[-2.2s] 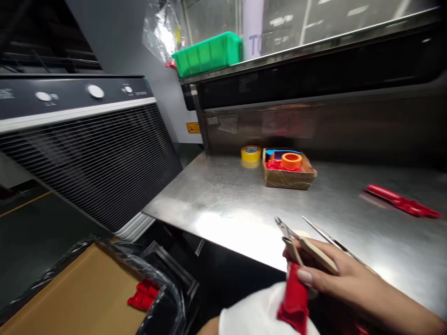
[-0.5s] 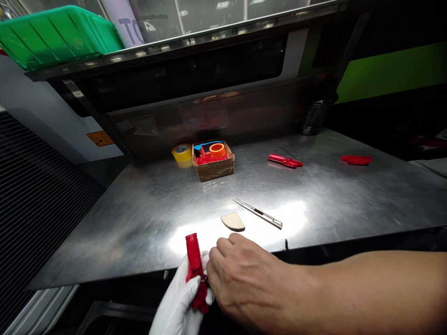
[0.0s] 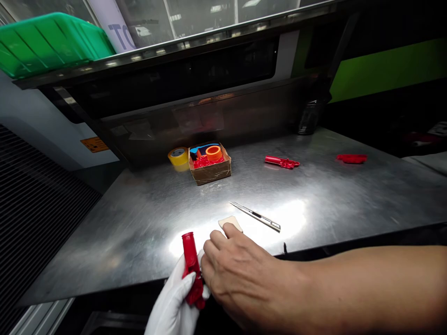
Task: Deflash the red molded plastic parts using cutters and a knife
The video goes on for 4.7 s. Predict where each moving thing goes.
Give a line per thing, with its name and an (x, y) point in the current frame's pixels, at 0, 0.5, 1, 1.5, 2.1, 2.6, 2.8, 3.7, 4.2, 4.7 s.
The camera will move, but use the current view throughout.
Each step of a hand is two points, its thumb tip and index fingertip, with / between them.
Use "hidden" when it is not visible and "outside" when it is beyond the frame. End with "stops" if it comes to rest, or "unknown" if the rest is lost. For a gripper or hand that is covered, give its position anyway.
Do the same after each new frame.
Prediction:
red molded plastic part: (193, 271) (194, 262) (198, 233) (205, 220) (206, 218) (205, 219) (202, 218) (203, 219) (189, 214) (188, 206)
beige-handled cutters: (204, 278) (204, 267) (208, 236) (212, 224) (214, 220) (212, 223) (211, 221) (211, 223) (219, 163) (287, 147)
left hand: (195, 270)/(194, 246) (199, 260)/(198, 240) (202, 232)/(205, 222) (209, 220)/(210, 208) (210, 217)/(209, 205) (209, 216)/(208, 204) (208, 216)/(207, 204) (206, 213)/(207, 208) (194, 208)/(198, 211) (184, 201)/(185, 204)
right hand: (219, 290)/(220, 274) (223, 276)/(222, 268) (220, 246)/(223, 239) (232, 240)/(230, 235) (228, 231)/(228, 226) (241, 244)/(235, 239) (235, 237)/(231, 233) (225, 225)/(223, 226) (221, 164)/(226, 163) (285, 153)/(289, 150)

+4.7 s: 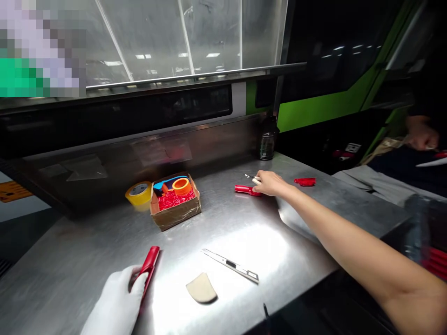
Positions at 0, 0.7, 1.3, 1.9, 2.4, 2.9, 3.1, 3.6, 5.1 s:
red molded plastic part: (147, 272) (135, 305) stops
red molded plastic part: (249, 191) (169, 301) outside outside outside outside outside outside (162, 333)
beige-handled cutters: (254, 179) (196, 301) (206, 309) outside hidden hidden hidden hidden hidden
left hand: (140, 269)/(144, 269) (186, 298)/(190, 270) outside/(177, 332) outside/(179, 323) (173, 318)/(183, 305) (186, 329)/(185, 320) (178, 334)/(180, 303) outside/(165, 302) (168, 323)/(173, 315)
right hand: (253, 185)/(256, 181) (203, 330)/(201, 300) (214, 331)/(205, 298) outside outside outside outside outside outside

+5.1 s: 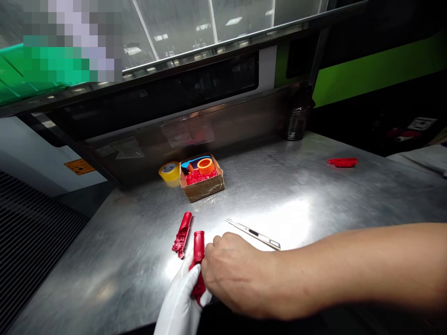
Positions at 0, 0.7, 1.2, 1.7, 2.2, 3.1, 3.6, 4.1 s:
red molded plastic part: (198, 266) (196, 263) (186, 252) (164, 178) (181, 253) hidden hidden outside
beige-handled cutters: hidden hidden (223, 242) (263, 205) (272, 208) stops
silver utility knife: (254, 234) (254, 234) (254, 234) (254, 234) (235, 226) outside outside outside
left hand: (202, 261)/(205, 257) (201, 262)/(200, 248) (186, 242)/(196, 236) (169, 176)/(169, 172) (174, 245)/(184, 238) unknown
right hand: (228, 287)/(229, 290) (225, 275)/(229, 282) (228, 248)/(234, 243) (265, 206)/(268, 207) (242, 230)/(243, 227) (215, 332)/outside outside outside

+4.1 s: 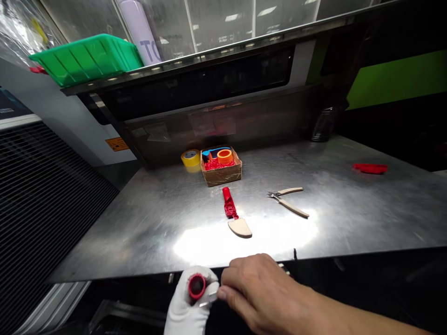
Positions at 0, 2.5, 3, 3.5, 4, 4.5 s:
red molded plastic part: (196, 288) hidden hidden (190, 285) (197, 289) (200, 298)
silver utility knife: (212, 297) (214, 278) (211, 292) (203, 304) (222, 288) (224, 289)
right hand: (224, 290)/(238, 302) (223, 270)/(230, 280) (218, 287)/(226, 299) (213, 303)/(225, 313) (214, 316)/(219, 303) (210, 311)/(214, 301)

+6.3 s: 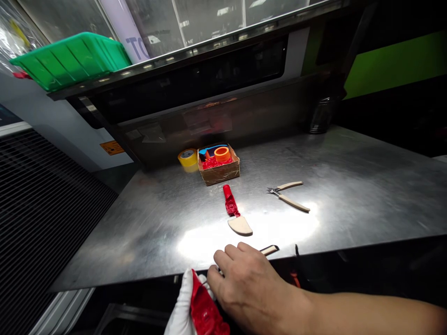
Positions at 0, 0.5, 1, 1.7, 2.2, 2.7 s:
red molded plastic part: (205, 309) (206, 308) (202, 307) (188, 298) (193, 285) (198, 286)
silver utility knife: (265, 251) (271, 256) (250, 258) (261, 228) (220, 265) (219, 288)
beige wedge-shaped scraper: (240, 225) (240, 225) (240, 225) (236, 224) (204, 263) (202, 274)
left hand: (197, 271)/(204, 263) (192, 273)/(201, 277) (184, 272)/(196, 287) (181, 266)/(197, 275) (188, 257)/(202, 283) (200, 257)/(203, 280)
right hand: (222, 279)/(222, 284) (221, 285)/(225, 289) (217, 270)/(233, 277) (241, 229)/(238, 217) (218, 266)/(220, 270) (222, 296)/(214, 290)

